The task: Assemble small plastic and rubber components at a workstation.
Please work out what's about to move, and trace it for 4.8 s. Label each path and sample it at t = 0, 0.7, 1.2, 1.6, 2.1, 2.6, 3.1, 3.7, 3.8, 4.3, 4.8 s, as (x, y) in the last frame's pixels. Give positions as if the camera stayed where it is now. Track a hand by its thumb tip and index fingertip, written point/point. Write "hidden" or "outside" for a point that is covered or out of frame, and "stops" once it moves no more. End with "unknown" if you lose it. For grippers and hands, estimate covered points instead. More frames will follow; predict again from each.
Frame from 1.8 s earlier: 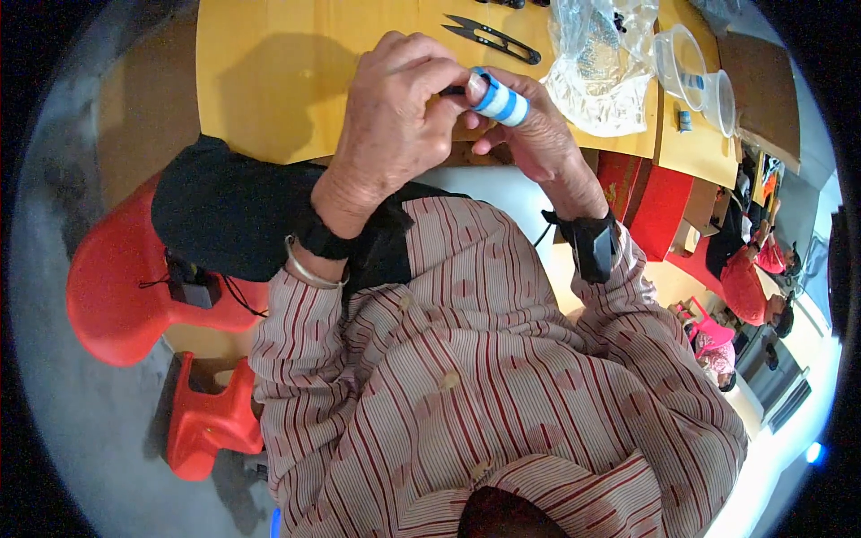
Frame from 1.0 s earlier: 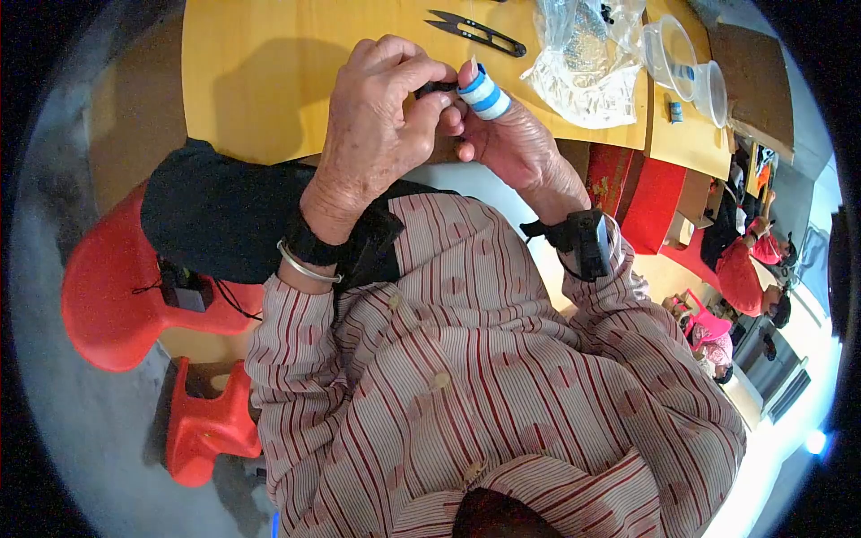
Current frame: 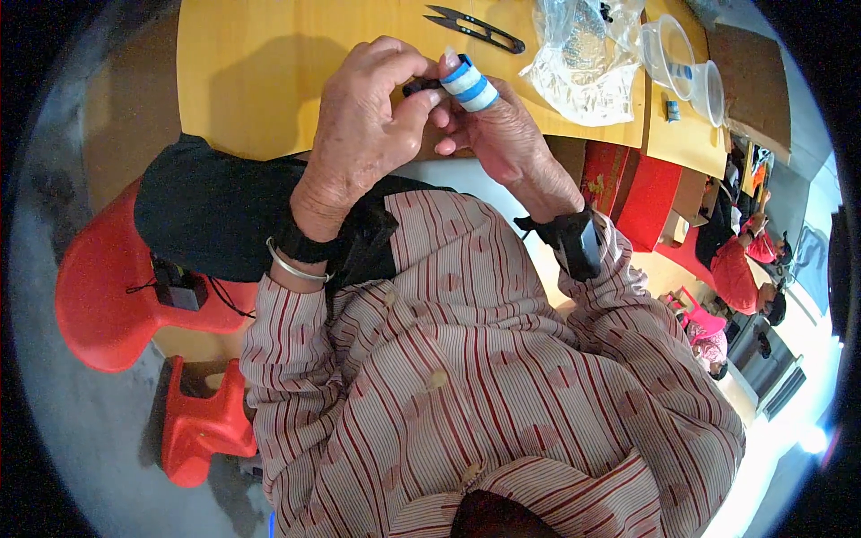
black round plastic component: (421, 87) (423, 97) (424, 106) (431, 107) hidden hidden hidden hidden hidden hidden hidden
black round plastic cap: hidden hidden hidden hidden hidden hidden hidden outside outside (438, 14) (441, 20)
left hand: (427, 92)/(427, 74) (458, 130)/(439, 59) (452, 167)/(427, 75) (455, 169)/(433, 75) (394, 91)/(397, 73) (420, 78)/(420, 68) (395, 10)/(405, 15) (415, 13)/(422, 11) (421, 13)/outside (440, 41)/outside (438, 40)/(445, 6)
right hand: (460, 58)/(420, 87) (414, 93)/(426, 84) (399, 141)/(445, 99) (404, 147)/(446, 105) (552, 192)/(548, 177) (590, 181)/(589, 164) (531, 20)/outside (508, 13)/outside (509, 6)/outside (464, 23)/outside (472, 18)/outside

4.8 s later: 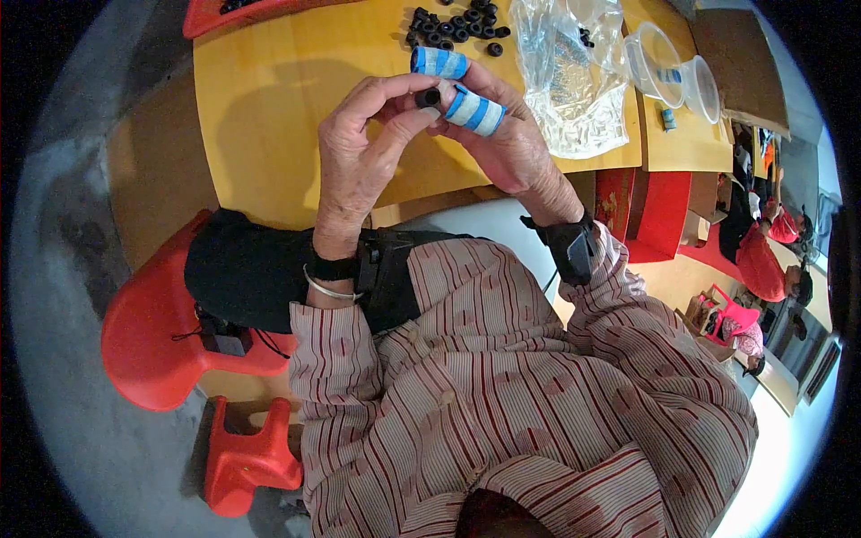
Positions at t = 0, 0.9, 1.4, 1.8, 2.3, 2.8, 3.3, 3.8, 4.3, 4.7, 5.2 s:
black round plastic cap: (428, 97) (393, 97) (397, 99) (420, 104) (422, 99) (418, 95) (401, 92) (374, 79) (375, 79) (385, 82) (388, 84)
small black plastic insert: hidden hidden hidden hidden hidden hidden hidden hidden hidden (425, 53) (400, 77)
tiny metal spring: hidden hidden hidden hidden (428, 97) (425, 94) (407, 93) (381, 77) (382, 76) (393, 81) hidden
left hand: (430, 115)/(429, 83) (395, 102)/(399, 85) (402, 107)/(405, 87) (422, 116)/(427, 91) (421, 112)/(428, 89) (417, 108)/(427, 84) (406, 103)/(414, 85) (381, 89)/(383, 68) (383, 88)/(385, 68) (391, 93)/(393, 73) unknown
right hand: (452, 94)/(429, 67) (592, 104)/(594, 81) (570, 103)/(574, 78) (507, 93)/(506, 50) (450, 97)/(441, 60) (462, 98)/(449, 62) (478, 94)/(460, 61) (428, 56)/(425, 31) (425, 58)/(419, 27) (443, 45)/(433, 20) (416, 74)/(412, 43)

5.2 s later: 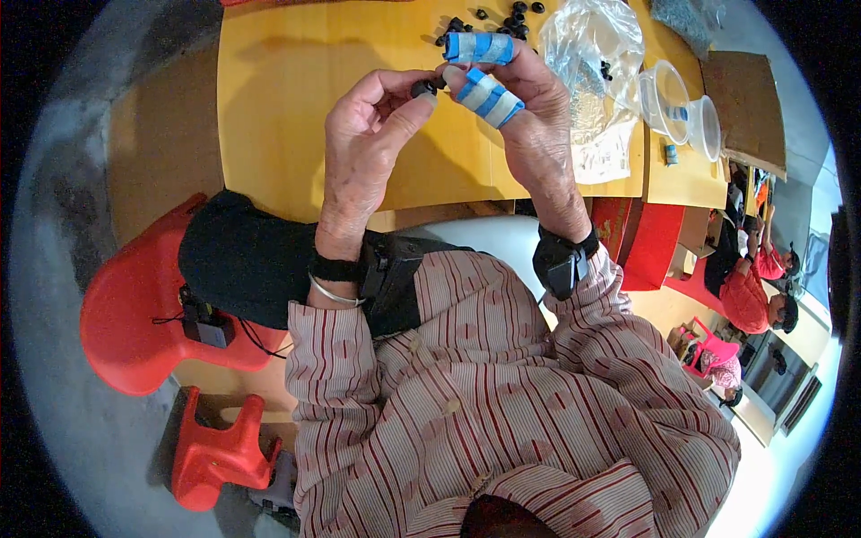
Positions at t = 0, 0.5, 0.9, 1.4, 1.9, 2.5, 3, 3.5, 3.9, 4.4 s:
black round plastic cap: (422, 88) (424, 90) (426, 90) (430, 95) (439, 105) (439, 118) (440, 120) (440, 120) (447, 122) hidden
small black plastic insert: (439, 82) (439, 82) (436, 86) (444, 93) (452, 102) hidden hidden hidden (459, 121) hidden
right hand: (456, 82)/(456, 51) (456, 84)/(460, 48) (454, 85)/(458, 54) (458, 94)/(463, 66) (465, 108)/(470, 76) (461, 117)/(464, 85) (458, 118)/(458, 90) (457, 121)/(453, 94) (478, 116)/(458, 98) (457, 159)/(444, 140)

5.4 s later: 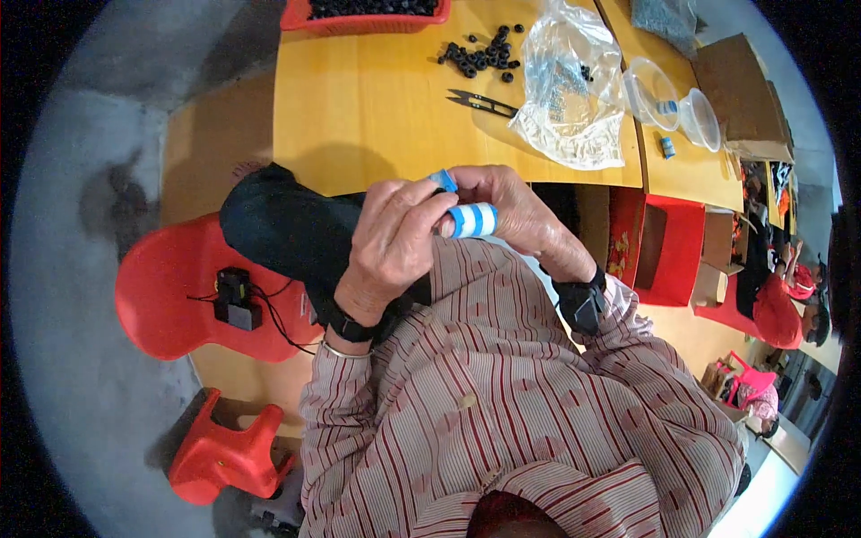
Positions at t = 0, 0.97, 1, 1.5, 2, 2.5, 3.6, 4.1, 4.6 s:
black round plastic cap: hidden hidden hidden (495, 236) (476, 244) hidden hidden hidden (458, 261)
left hand: (425, 206)/(443, 194) (446, 248)/(456, 237) (449, 250)/(459, 240) (470, 244)/(502, 238) (452, 260)/(467, 245) (464, 226)/(446, 196) (470, 247)/(425, 162) (466, 255)/(431, 174) (461, 258)/(433, 190)
right hand: (437, 229)/(425, 204) (446, 271)/(438, 242) (448, 272)/(441, 243) (478, 271)/(482, 227) (460, 279)/(466, 230) (455, 261)/(471, 215) (464, 268)/(472, 228) (451, 278)/(461, 246) (450, 275)/(462, 247)

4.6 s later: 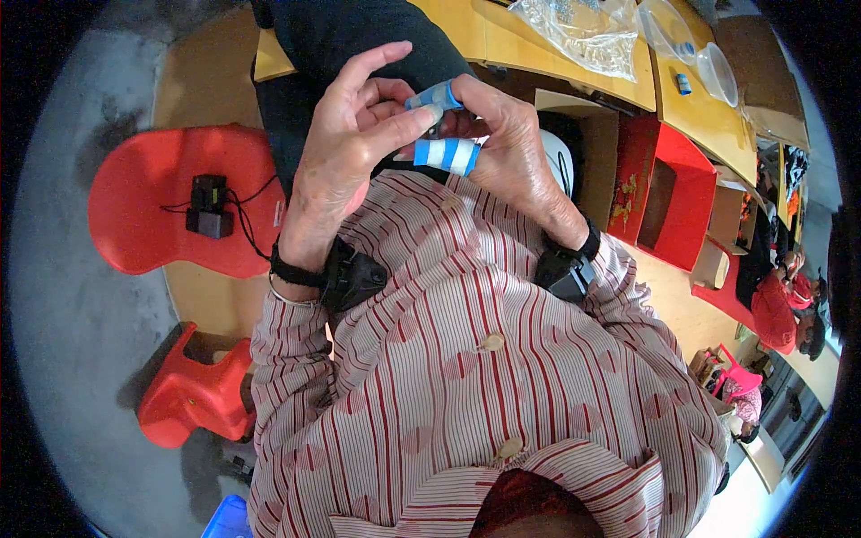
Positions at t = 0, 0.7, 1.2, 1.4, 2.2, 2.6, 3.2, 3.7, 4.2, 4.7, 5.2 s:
left hand: (431, 117)/(406, 52) (431, 136)/(425, 107) (429, 135)/(424, 112) (430, 134)/(424, 109) (429, 141)/(430, 122) (429, 158)/(434, 116) (401, 127)/(425, 139) (423, 159)/(421, 146) (411, 145)/(402, 151) (386, 131)/(396, 142) (358, 127)/(370, 144)
right hand: (420, 151)/(437, 118) (422, 162)/(434, 122) (423, 164)/(424, 117) (424, 164)/(431, 120) (428, 181)/(425, 130) (446, 157)/(445, 133) (437, 158)/(440, 141) (436, 171)/(444, 155) (427, 160)/(442, 150) (436, 154)/(436, 133) (410, 151)/(403, 124)

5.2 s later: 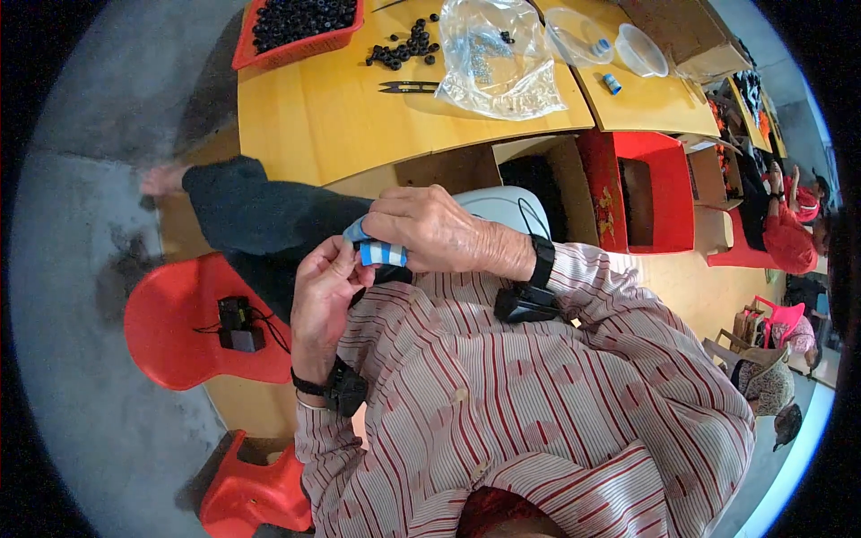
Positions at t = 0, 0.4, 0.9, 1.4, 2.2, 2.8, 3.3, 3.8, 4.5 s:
left hand: (346, 242)/(359, 252) (331, 241)/(348, 240) (356, 237)/(369, 231) (319, 239)/(333, 242) (333, 104)/(329, 116) (377, 92)/(378, 76) (365, 106)/(364, 98) (327, 123)/(337, 126) (325, 114)/(347, 115)
right hand: (391, 250)/(378, 232) (370, 242)/(345, 219) (375, 238)/(366, 216) (380, 262)/(370, 243) (381, 267)/(368, 247) (414, 232)/(395, 202) (404, 212)/(398, 187) (403, 156)/(390, 136) (391, 138)/(384, 116)

